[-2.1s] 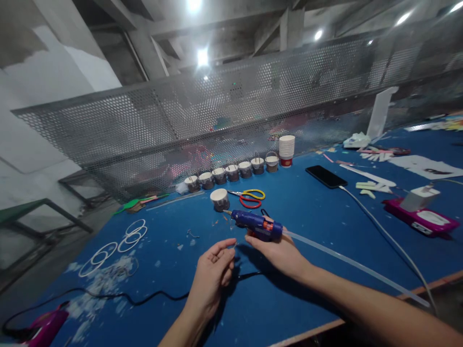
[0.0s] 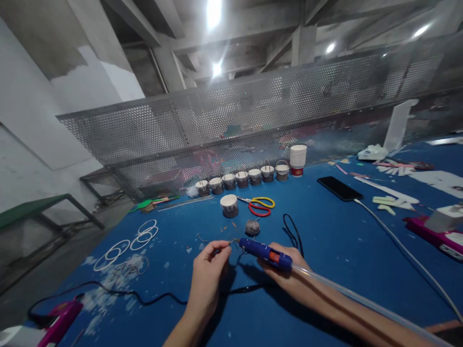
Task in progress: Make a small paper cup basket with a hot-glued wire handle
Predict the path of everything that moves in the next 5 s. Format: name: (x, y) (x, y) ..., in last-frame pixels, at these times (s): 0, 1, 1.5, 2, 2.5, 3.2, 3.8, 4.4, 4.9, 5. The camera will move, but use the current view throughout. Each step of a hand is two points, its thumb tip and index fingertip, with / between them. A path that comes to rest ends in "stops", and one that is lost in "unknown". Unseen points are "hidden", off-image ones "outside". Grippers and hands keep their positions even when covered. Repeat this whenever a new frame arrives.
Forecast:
blue hot glue gun: (266, 254) (265, 254) (267, 254) (266, 255) (285, 233) (295, 222) (300, 228) stops
thin grey wire piece: (232, 242) (230, 243) (230, 242) (229, 244) (230, 243) (235, 245) (243, 253) (246, 253) (247, 257) (247, 257)
left hand: (232, 245)/(227, 247) (229, 245)/(227, 246) (228, 245)/(226, 247) (229, 245)/(226, 246) (228, 245)/(226, 247) (232, 247)/(230, 248) (240, 254)/(238, 256) (244, 257)/(245, 266) (245, 260)/(246, 267) (245, 261)/(244, 270)
right hand: (262, 262)/(267, 269) (261, 263)/(269, 270) (262, 263)/(271, 270) (261, 263)/(269, 269) (278, 242)/(282, 250) (296, 227)/(292, 225) (248, 260)/(246, 257) (256, 251)/(256, 259) (254, 256)/(254, 266) (254, 257)/(252, 266)

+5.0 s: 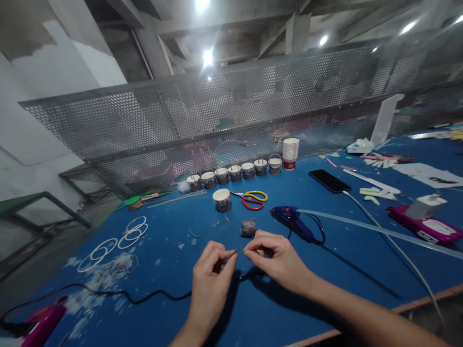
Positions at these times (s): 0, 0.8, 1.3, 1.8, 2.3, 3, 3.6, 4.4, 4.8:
red and yellow scissors: (250, 200) (250, 200) (250, 200) (250, 200) (252, 199) (250, 325) (236, 344) (248, 335) (341, 316)
thin grey wire piece: (239, 252) (239, 250) (240, 244) (216, 238) (190, 258) (185, 263) (191, 277) (192, 277) (142, 259)
left hand: (237, 256)/(237, 264) (236, 254)/(239, 259) (233, 248)/(236, 244) (216, 244)/(212, 240) (186, 264)/(185, 262) (185, 271)/(180, 263) (194, 281)/(188, 280) (193, 279)/(188, 279) (147, 260)/(139, 259)
right hand: (247, 251)/(245, 260) (247, 254)/(243, 260) (250, 249)/(243, 251) (286, 237)/(277, 235) (241, 203)/(243, 198) (239, 296)/(242, 337) (222, 320)/(224, 335) (226, 307)/(235, 322) (335, 314)/(317, 282)

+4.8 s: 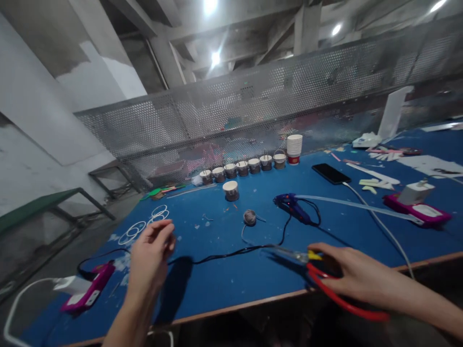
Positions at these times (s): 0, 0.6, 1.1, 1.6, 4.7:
red and yellow scissors: (322, 270) (343, 213) (353, 218) stops
ball of grey wire: (250, 217) (250, 217) (246, 221) (176, 163) hidden
thin grey wire piece: (173, 224) (206, 202) (205, 210) (197, 227) (182, 225)
left hand: (176, 224)/(170, 224) (208, 204)/(203, 204) (207, 213)/(204, 212) (194, 226)/(194, 225) (180, 225)/(181, 227)
right hand: (320, 273)/(308, 252) (348, 216)/(349, 213) (256, 227)/(242, 219) (176, 168)/(175, 162) unknown

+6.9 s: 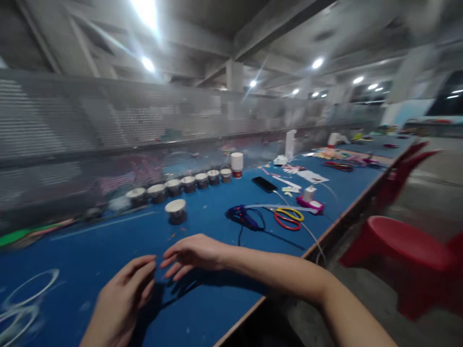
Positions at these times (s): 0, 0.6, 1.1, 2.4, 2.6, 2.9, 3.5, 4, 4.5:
blue hot glue gun: (242, 216) (242, 216) (242, 216) (241, 211) (235, 227) (221, 250) (222, 256) stops
short paper cup: (176, 211) (176, 211) (173, 216) (193, 247) stops
thin grey wire piece: (156, 260) (182, 243) (153, 245) (176, 247) (180, 249) (179, 255) (181, 255) (181, 249) (180, 249)
left hand: (164, 260)/(158, 262) (184, 242)/(183, 244) (157, 245)/(154, 248) (178, 251)/(177, 249) (182, 252)/(182, 251) (182, 253)/(181, 257) (184, 254)/(183, 259) (179, 253)/(181, 249) (180, 256)/(181, 249)
right hand: (167, 254)/(163, 261) (197, 247)/(193, 246) (170, 223)/(177, 202) (239, 218)/(240, 218) (230, 236)/(228, 234) (217, 259)/(216, 265) (215, 263)/(218, 270) stops

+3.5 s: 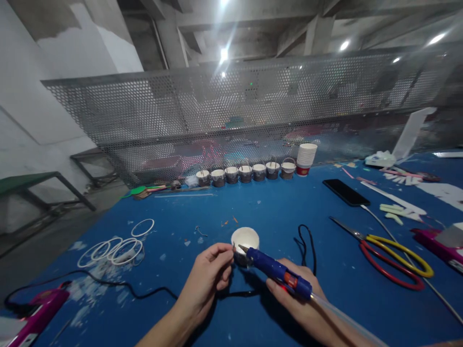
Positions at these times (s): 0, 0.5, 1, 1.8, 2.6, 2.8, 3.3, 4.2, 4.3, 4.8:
left hand: (235, 250)/(234, 252) (232, 248)/(233, 241) (232, 250)/(233, 241) (235, 251)/(235, 250) (235, 253)/(235, 257) (236, 255)/(235, 259) (236, 254)/(234, 258) (238, 254)/(231, 264) (238, 256)/(231, 262) (237, 252)/(234, 260)
right hand: (268, 278)/(270, 285) (269, 278)/(271, 285) (266, 280)/(268, 286) (265, 280)/(268, 288) (265, 285)/(272, 294) (267, 283)/(272, 292) (268, 286)/(273, 295) (267, 284)/(274, 294) stops

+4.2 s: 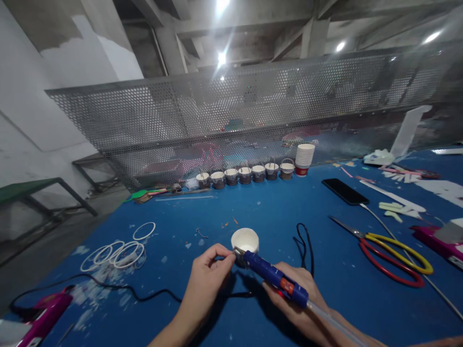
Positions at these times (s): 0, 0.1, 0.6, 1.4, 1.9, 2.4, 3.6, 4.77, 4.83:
blue hot glue gun: (275, 278) (277, 275) (279, 277) (274, 274) (277, 259) (279, 269) (277, 271) (280, 258) (280, 261)
left hand: (237, 255)/(231, 264) (238, 256)/(232, 262) (237, 253)/(234, 261) (231, 256)/(234, 261) (229, 257)/(235, 253) (229, 254)/(232, 257) stops
right hand: (267, 283)/(274, 293) (268, 282)/(276, 292) (269, 282)/(277, 294) (266, 281)/(276, 293) (268, 266)/(283, 290) (270, 276)/(283, 291) (268, 277)/(280, 294) (271, 267)/(284, 287) (271, 269)/(284, 287)

